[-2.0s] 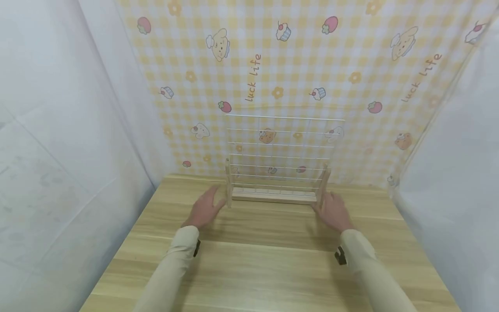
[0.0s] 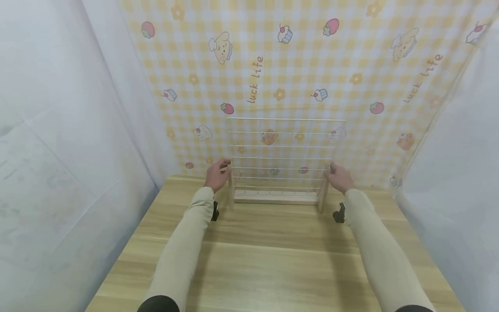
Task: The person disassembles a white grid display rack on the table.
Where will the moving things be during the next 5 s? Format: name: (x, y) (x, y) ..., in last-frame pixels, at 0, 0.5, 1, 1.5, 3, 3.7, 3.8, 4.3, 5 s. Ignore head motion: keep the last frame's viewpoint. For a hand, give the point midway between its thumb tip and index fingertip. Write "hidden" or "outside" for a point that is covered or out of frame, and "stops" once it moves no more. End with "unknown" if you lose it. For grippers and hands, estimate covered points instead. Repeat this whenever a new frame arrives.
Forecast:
white wire grid panel: (281, 160) (281, 161) (280, 164) (279, 164) (279, 165) (282, 153) (283, 151) (289, 136) (289, 120)
left hand: (228, 164) (227, 169) (225, 175) (225, 177) stops
right hand: (326, 168) (325, 167) (323, 167) (306, 162) (293, 161) (297, 146) (299, 143) (305, 132) (312, 112)

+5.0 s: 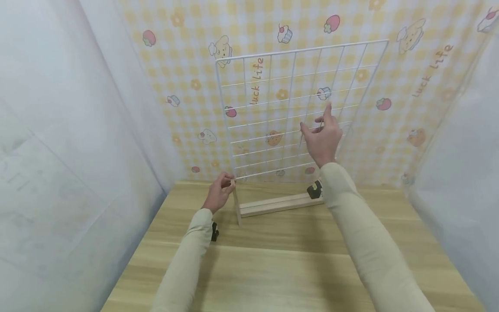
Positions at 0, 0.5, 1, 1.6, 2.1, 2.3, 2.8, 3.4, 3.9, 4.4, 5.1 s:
white wire grid panel: (292, 120) (288, 131) (294, 145) (302, 163) (310, 178) (313, 184) (318, 195) (323, 208) (328, 220) (332, 226) (334, 233)
wooden rack stand: (281, 205) (281, 204) (282, 203) (281, 205) (281, 206) (281, 206) (280, 208) (279, 211) (277, 212) (275, 212) (273, 211)
left hand: (232, 183) (233, 182) (234, 182) (233, 183) (232, 187) (231, 188) (231, 192) (229, 198) (227, 203) (226, 205) (225, 208)
right hand: (314, 111) (312, 120) (313, 131) (316, 147) (320, 162) (322, 166) (326, 176) (329, 188) (332, 197) (333, 206) (337, 212)

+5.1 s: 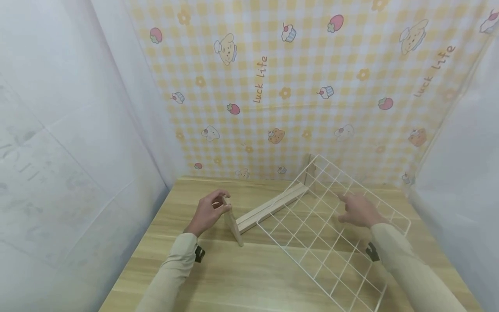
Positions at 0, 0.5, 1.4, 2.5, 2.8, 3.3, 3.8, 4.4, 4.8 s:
white wire grid panel: (334, 230) (334, 236) (331, 242) (327, 243) (325, 244) stops
wooden rack stand: (274, 207) (272, 208) (269, 210) (266, 212) (265, 212) (264, 211) stops
left hand: (227, 204) (226, 206) (226, 214) (227, 222) (227, 224) (227, 226) (229, 230) (231, 232) (231, 234)
right hand: (338, 210) (338, 217) (335, 221) (331, 223) (329, 223) (327, 223) (326, 224) stops

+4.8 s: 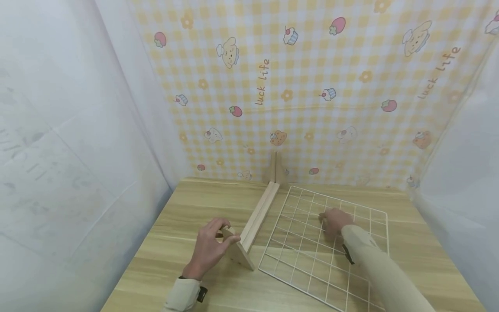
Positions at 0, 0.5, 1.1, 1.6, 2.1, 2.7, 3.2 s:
white wire grid panel: (324, 245) (322, 243) (321, 241) (322, 238) (321, 235) (319, 231) (319, 231)
left hand: (232, 235) (235, 237) (238, 238) (240, 239) (243, 239) stops
right hand: (324, 227) (319, 221) (319, 221) (319, 220) (317, 217) stops

